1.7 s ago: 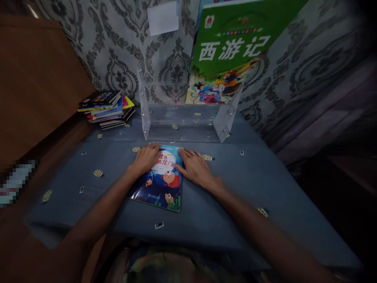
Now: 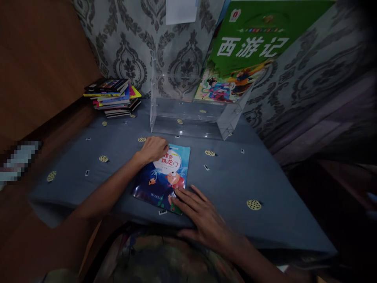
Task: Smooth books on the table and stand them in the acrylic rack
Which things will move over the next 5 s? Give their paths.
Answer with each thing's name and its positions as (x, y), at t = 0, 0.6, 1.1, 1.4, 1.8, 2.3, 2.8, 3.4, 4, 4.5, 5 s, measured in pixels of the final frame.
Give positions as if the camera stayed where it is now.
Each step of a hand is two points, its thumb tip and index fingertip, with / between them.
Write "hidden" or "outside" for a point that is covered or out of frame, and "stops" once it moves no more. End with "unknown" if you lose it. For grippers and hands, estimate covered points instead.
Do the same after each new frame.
blue carp picture book: (164, 175) (169, 192) (192, 165) (193, 133) (178, 158) stops
left hand: (168, 146)/(165, 149) (171, 153)/(159, 159) (170, 139)/(173, 152) (166, 135)/(176, 138) (167, 139)/(163, 133) (163, 143)/(163, 140) (164, 144)/(166, 137) (186, 174)/(190, 156) (188, 193)/(202, 180) (190, 191)/(193, 183) (189, 163)/(195, 156)
right hand: (178, 227)/(169, 200) (190, 192)/(177, 182) (194, 161)/(187, 155) (196, 146)/(195, 153) (188, 159)/(184, 158) (190, 153)/(187, 151) (186, 146)/(181, 138) (186, 145)/(181, 138) (186, 147)/(183, 139) (192, 171)/(185, 156) (192, 182)/(187, 165)

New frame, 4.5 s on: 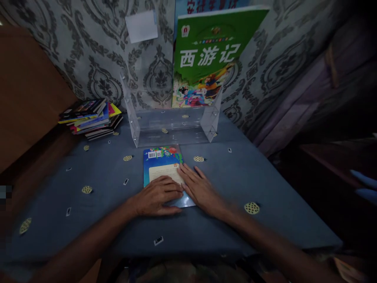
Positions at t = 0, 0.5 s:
left hand: (182, 210)/(184, 198) (177, 177)/(182, 166)
right hand: (182, 184)/(173, 168) (185, 196)/(176, 179)

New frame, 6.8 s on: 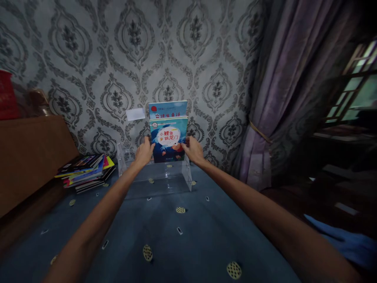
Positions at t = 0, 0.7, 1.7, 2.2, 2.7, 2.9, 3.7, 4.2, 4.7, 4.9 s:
dark military sports book: (81, 164) (81, 164) (81, 164) (81, 163) (80, 165) (79, 166) (79, 229) (95, 232) (139, 229) (152, 229)
left hand: (153, 144)/(151, 141) (154, 144)/(154, 142) (141, 155)/(142, 146) (96, 166)/(89, 160) (89, 176)/(88, 166) (86, 174)/(88, 167) (74, 253)/(83, 226) (94, 223)/(92, 211) (138, 218)/(134, 205) (146, 213)/(145, 202)
right hand: (182, 144)/(183, 142) (185, 145)/(182, 141) (184, 155)/(186, 142) (169, 215)/(166, 208) (168, 214)/(165, 211) (165, 213)/(162, 212) (165, 214)/(161, 215) (166, 215)/(161, 214) stops

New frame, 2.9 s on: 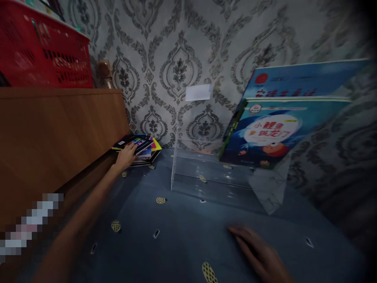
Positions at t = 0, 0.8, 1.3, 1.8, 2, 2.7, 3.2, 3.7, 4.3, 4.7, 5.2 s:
dark military sports book: (132, 144) (131, 208) (142, 214) (189, 235) (212, 249) (210, 249) (209, 247) (209, 245) (212, 252) (217, 254) (211, 249)
left hand: (137, 153)/(138, 146) (128, 230)/(134, 204) (143, 205)/(139, 191) (189, 222)/(183, 202) (200, 220)/(197, 204) (193, 217)/(197, 204) (200, 223)/(199, 207) (207, 231)/(212, 215) (232, 270)/(238, 257) outside (209, 239)/(218, 230)
right hand: (237, 239)/(226, 230) (237, 241)/(226, 235) (238, 241)/(225, 234) (236, 241)/(224, 232) (233, 240)/(221, 230) (199, 223)/(195, 206) (220, 221)/(210, 208) (225, 214)/(215, 202) (225, 217)/(214, 208) (225, 218)/(214, 211) (220, 226)/(211, 212)

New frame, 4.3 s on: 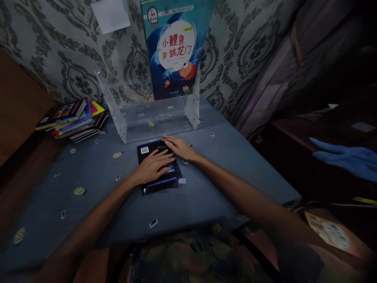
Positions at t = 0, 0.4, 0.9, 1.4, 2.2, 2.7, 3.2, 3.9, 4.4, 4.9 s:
dark military sports book: (158, 165) (159, 164) (159, 164) (158, 165) (161, 164) (159, 166) (162, 201) (152, 182) (162, 156) (165, 161)
left hand: (170, 168)/(175, 160) (173, 186)/(183, 180) (156, 160)/(162, 152) (146, 152)/(153, 144) (149, 155)/(153, 146) (148, 155)/(153, 149) (161, 169)/(167, 167) (146, 153)/(159, 160) (140, 147)/(146, 147) (147, 154)/(148, 147)
right hand: (165, 142)/(160, 140) (165, 142)/(160, 142) (165, 149)/(159, 144) (140, 189)/(134, 176) (156, 155)/(153, 145) (159, 160)/(157, 149) (187, 239)/(169, 195) (175, 178)/(166, 173) (169, 141)/(171, 147) (172, 151)/(168, 143)

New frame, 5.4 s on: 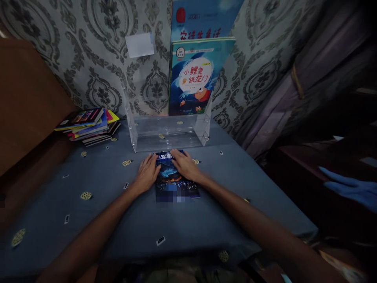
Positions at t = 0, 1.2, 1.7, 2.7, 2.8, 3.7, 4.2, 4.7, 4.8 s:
dark military sports book: (174, 175) (163, 182) (164, 181) (168, 171) (168, 171) (169, 173) (167, 173) (168, 176) (168, 177)
left hand: (159, 166)/(159, 156) (175, 168)/(175, 160) (180, 203)/(187, 187) (192, 194)/(188, 178) (192, 194)/(187, 178) (189, 194)/(183, 182) (188, 191)/(181, 185) (158, 205)/(159, 188) (157, 203)/(157, 189)
right hand: (172, 161)/(168, 153) (184, 155)/(177, 152) (182, 155)/(177, 153) (183, 157)/(178, 161) (184, 159)/(180, 164) (195, 190)/(190, 195) (198, 183)/(189, 177) (192, 192)/(189, 195) (192, 192)/(189, 196)

